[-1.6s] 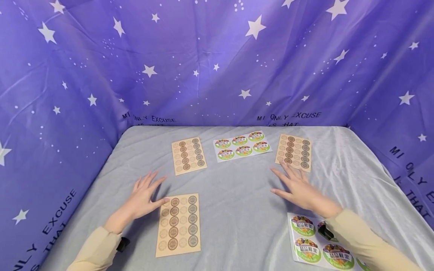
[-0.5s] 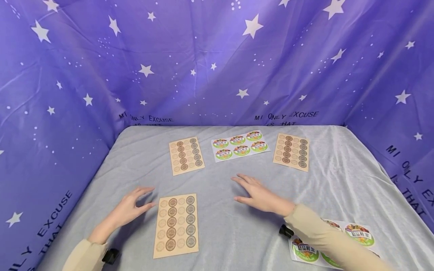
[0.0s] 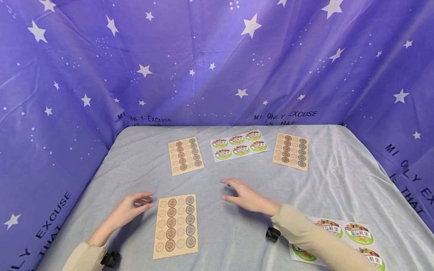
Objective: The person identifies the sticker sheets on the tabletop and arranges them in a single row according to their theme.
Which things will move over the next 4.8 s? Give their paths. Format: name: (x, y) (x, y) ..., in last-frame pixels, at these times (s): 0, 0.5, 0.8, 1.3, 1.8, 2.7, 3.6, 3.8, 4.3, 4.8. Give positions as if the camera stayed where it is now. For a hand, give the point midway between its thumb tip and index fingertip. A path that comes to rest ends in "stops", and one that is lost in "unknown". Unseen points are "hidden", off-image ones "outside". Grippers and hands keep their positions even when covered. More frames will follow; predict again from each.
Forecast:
brown kraft sticker sheet: (176, 224) (176, 224) (176, 224) (176, 224) (176, 224) (174, 220) (160, 206) (156, 204) (148, 200) (139, 195)
left hand: (154, 200) (155, 207) (156, 208) (158, 207) (157, 209) (156, 205) (147, 191) (143, 189) (137, 184) (131, 178)
right hand: (223, 190) (210, 198) (205, 202) (203, 205) (200, 208) (196, 204) (180, 196) (177, 195) (169, 194) (160, 190)

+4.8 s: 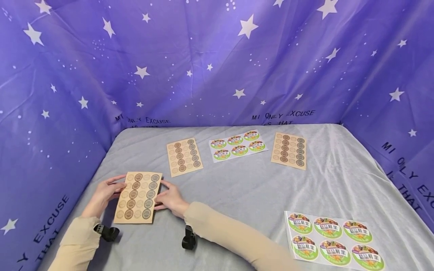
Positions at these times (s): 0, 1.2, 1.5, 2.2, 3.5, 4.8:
left hand: (129, 180) (125, 180) (124, 175) (142, 165) (163, 159) (170, 159)
right hand: (159, 192) (155, 190) (156, 189) (175, 173) (198, 154) (199, 156)

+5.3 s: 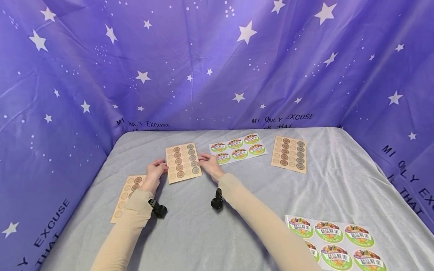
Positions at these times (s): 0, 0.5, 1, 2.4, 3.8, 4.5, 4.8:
brown kraft sticker sheet: (183, 163) (183, 166) (184, 169) (178, 183) (174, 195) stops
left hand: (170, 163) (167, 167) (168, 169) (161, 182) (159, 192) stops
right hand: (201, 159) (202, 160) (202, 165) (199, 179) (195, 191) stops

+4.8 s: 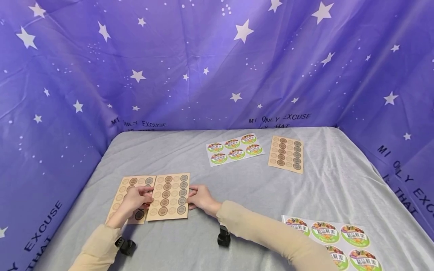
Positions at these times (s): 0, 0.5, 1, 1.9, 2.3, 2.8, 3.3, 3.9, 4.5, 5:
left hand: (154, 196) (155, 196) (153, 188) (176, 178) (189, 173) (209, 170) (225, 168) (249, 166) (263, 161) (272, 157)
right hand: (189, 195) (189, 196) (193, 193) (217, 183) (234, 173) (260, 165) (279, 162) (297, 158) (306, 151) (310, 148)

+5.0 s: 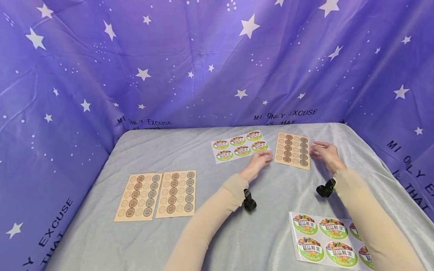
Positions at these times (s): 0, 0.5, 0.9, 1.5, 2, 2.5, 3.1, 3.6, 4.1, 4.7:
brown kraft sticker sheet: (292, 150) (292, 150) (293, 150) (293, 150) (294, 150) (292, 151) (287, 154) (281, 156) (273, 158) (263, 162)
left hand: (278, 154) (278, 154) (278, 153) (279, 156) (278, 157) (278, 157) (274, 161) (269, 163) (261, 167) (250, 171)
right hand: (317, 145) (315, 144) (315, 148) (313, 149) (313, 151) (312, 152) (308, 154) (304, 155) (297, 157) (286, 161)

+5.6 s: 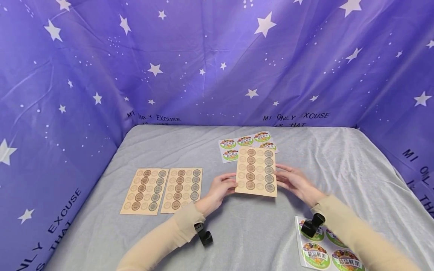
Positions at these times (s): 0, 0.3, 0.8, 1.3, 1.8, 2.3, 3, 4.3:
brown kraft sticker sheet: (256, 171) (251, 173) (241, 177) (233, 182) (227, 185) (223, 187) (221, 189) (221, 190)
left hand: (241, 180) (235, 182) (225, 186) (217, 190) (211, 195) (207, 197) (206, 199) (213, 194)
right hand: (278, 170) (272, 172) (263, 176) (254, 180) (247, 183) (244, 185) (241, 187) (262, 194)

